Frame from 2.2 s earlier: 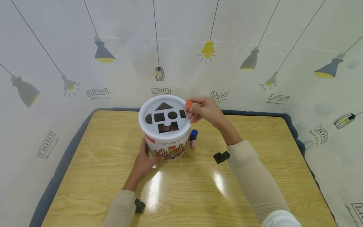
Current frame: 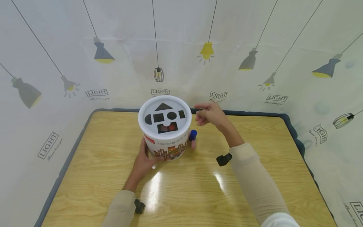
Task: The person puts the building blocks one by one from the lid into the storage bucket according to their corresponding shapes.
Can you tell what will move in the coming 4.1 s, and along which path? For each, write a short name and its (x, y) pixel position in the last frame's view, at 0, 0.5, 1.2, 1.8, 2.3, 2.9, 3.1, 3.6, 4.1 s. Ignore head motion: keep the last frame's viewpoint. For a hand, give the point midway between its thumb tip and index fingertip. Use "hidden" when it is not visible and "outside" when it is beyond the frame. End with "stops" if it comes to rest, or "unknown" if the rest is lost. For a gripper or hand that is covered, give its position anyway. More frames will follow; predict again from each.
blue cylinder block: (193, 135) (193, 135) (193, 135) (193, 135) (193, 135) (195, 134) (196, 132) (198, 128) (198, 123)
right hand: (195, 110) (196, 117) (195, 126) (194, 130) (193, 132) (195, 130) (196, 129) (197, 125) (198, 119)

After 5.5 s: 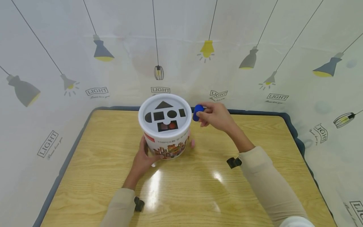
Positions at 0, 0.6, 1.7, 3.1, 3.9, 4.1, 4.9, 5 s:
blue cylinder block: (198, 113) (197, 109) (194, 105) (178, 106) (173, 107) (173, 108) hidden hidden
right hand: (196, 110) (196, 107) (193, 103) (178, 104) (173, 104) (174, 105) (184, 104) (185, 104)

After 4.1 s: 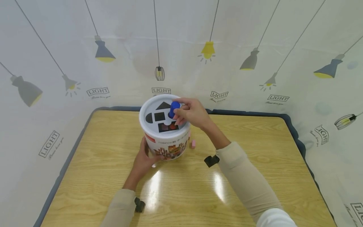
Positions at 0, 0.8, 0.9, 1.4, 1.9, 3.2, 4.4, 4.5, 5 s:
right hand: (174, 106) (185, 105) (186, 105) (190, 106) (194, 109) (196, 124) (196, 134) (195, 135) (193, 139)

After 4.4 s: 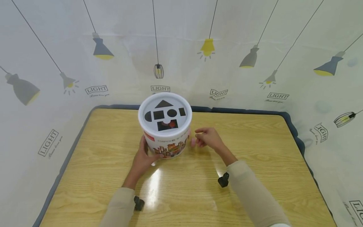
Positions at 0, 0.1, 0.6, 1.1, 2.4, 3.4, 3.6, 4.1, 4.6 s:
pink rectangular block: (193, 143) (193, 143) (193, 142) (193, 142) (194, 135) (191, 128) (191, 128) (191, 125) (193, 121)
right hand: (195, 132) (195, 133) (192, 137) (192, 141) (193, 133) (189, 128) (189, 127) (190, 124) (190, 121)

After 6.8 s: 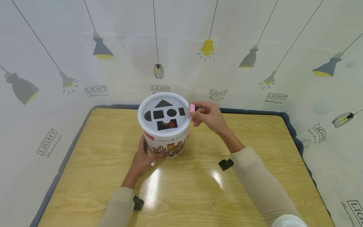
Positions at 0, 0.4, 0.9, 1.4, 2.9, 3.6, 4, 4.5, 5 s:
pink rectangular block: (192, 109) (189, 109) (185, 108) (182, 111) (183, 111) (183, 107) (183, 106) (182, 111) (182, 111)
right hand: (191, 110) (187, 110) (184, 108) (183, 109) stops

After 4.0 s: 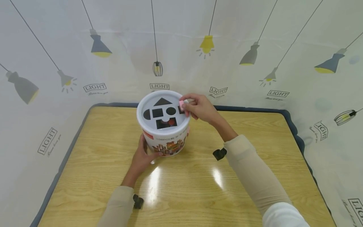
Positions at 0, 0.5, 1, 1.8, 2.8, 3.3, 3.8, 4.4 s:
right hand: (181, 104) (183, 105) (181, 106) (185, 101) (191, 114) (189, 121) (188, 126) (188, 128)

